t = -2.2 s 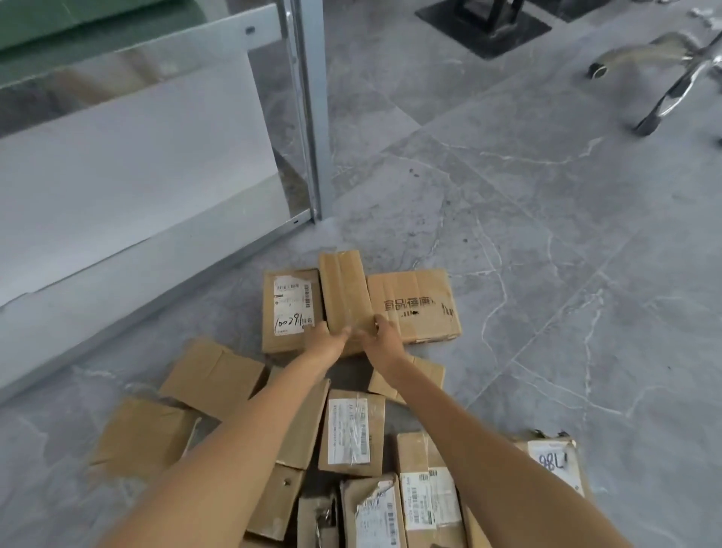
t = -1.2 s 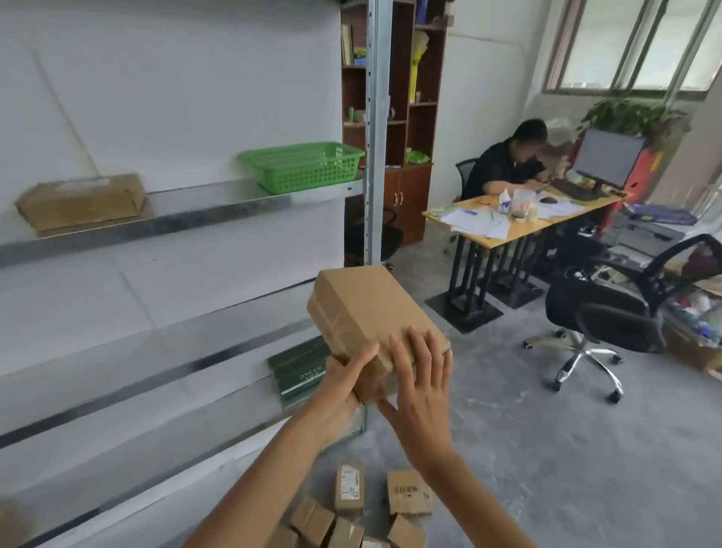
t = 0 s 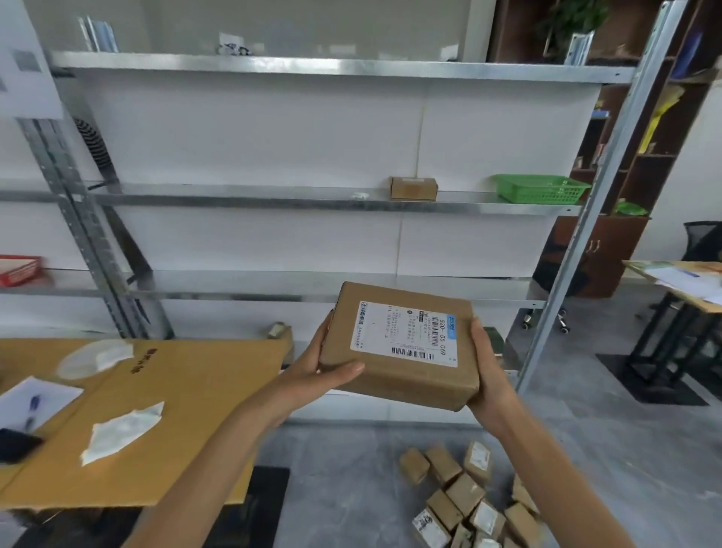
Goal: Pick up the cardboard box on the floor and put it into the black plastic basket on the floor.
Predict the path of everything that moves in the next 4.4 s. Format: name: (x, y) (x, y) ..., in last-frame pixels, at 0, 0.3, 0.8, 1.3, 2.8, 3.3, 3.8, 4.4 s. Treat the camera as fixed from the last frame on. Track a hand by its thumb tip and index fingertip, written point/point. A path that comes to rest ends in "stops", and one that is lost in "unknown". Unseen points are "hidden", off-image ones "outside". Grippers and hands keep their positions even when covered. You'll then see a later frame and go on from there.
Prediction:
cardboard box with white and blue shipping label: (400, 345) (340, 381) (100, 470) outside outside outside outside outside
left hand: (366, 364)/(346, 307) (299, 418)/(271, 351) outside/(6, 453) outside outside outside outside outside
right hand: (471, 321)/(435, 330) (406, 339)/(377, 361) (170, 442)/(168, 430) outside outside outside outside outside

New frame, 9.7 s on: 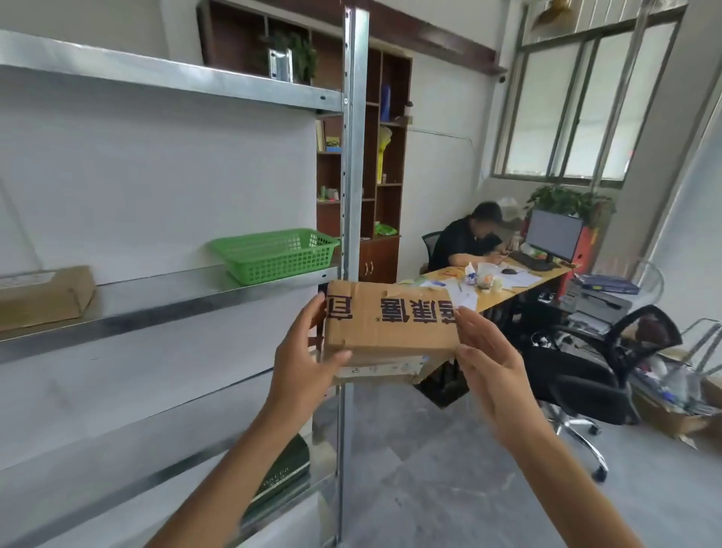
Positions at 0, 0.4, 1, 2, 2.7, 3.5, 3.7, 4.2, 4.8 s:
cardboard box with black characters and torn label marked 50: (390, 330) (347, 436) outside hidden hidden hidden hidden hidden hidden
left hand: (351, 349)/(328, 291) (297, 403)/(277, 364) unknown
right hand: (458, 351)/(453, 312) (410, 437)/(432, 351) outside unknown

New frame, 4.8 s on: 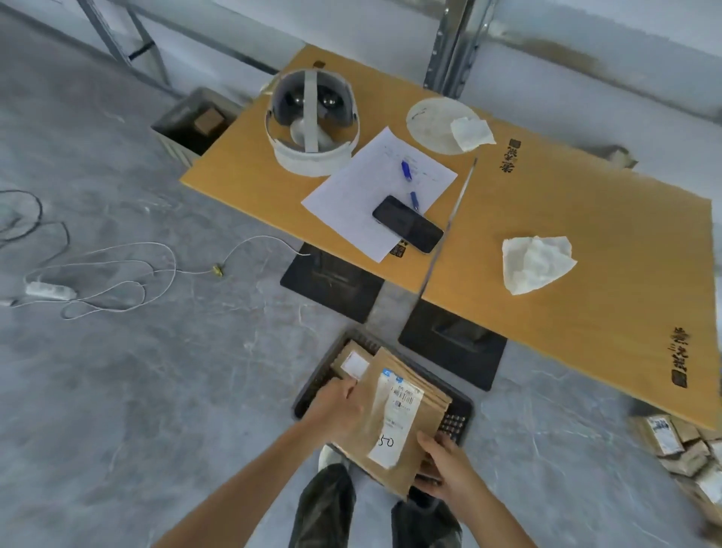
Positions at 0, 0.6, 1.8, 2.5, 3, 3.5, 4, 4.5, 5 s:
cardboard box with black characters and torn label marked 50: (390, 420) (347, 403) (330, 397) (333, 407) (333, 407) hidden hidden hidden hidden
left hand: (365, 388)/(359, 408) (334, 393)/(323, 384) (315, 422)/(322, 406) (346, 347)/(351, 347) (493, 180)/(501, 179) outside outside outside outside
right hand: (415, 437)/(418, 436) (360, 415)/(364, 416) (347, 415)/(349, 412) (370, 348)/(360, 341) (570, 242)/(535, 225) outside outside outside outside

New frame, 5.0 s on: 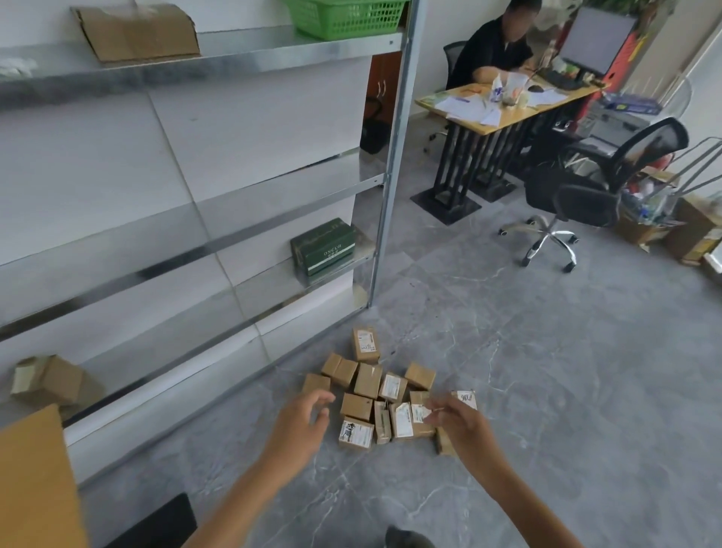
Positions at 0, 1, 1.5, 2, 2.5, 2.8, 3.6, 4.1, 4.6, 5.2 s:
small plain cardboard box with a black dot: (368, 380) (368, 380) (369, 380) (379, 288) (390, 153) (391, 126) (341, 253) outside hidden hidden
left hand: (326, 407)/(335, 397) (355, 358)/(357, 362) (358, 387)/(355, 382) (372, 294)/(363, 286) (363, 107)/(367, 133) (368, 93)/(372, 95) (355, 292)/(295, 263) outside unknown
right hand: (438, 420)/(423, 416) (389, 364)/(383, 360) (374, 388)/(376, 386) (389, 303)/(389, 295) (429, 129)/(412, 146) (426, 128)/(414, 140) (364, 243)/(363, 217) outside unknown

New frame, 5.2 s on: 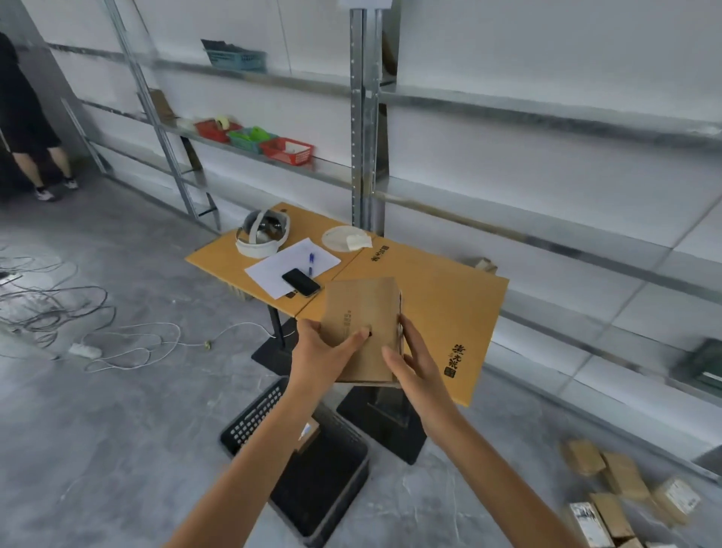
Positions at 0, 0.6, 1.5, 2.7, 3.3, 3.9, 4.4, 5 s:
small plain cardboard box with a black dot: (361, 330) (322, 317) (281, 402) (326, 449) (319, 440) stops
left hand: (367, 326)/(325, 320) (317, 308)/(298, 313) (276, 398)/(275, 393) (317, 456)/(317, 450) (307, 446)/(311, 445) (269, 356)/(273, 362) (274, 264)/(280, 270) (508, 326)/(513, 323)
right hand: (379, 346)/(395, 310) (329, 319)/(344, 303) (287, 406)/(300, 406) (333, 452)/(343, 462) (326, 453)/(337, 454) (279, 364)/(277, 366) (278, 273)/(274, 268) (525, 377)/(507, 368)

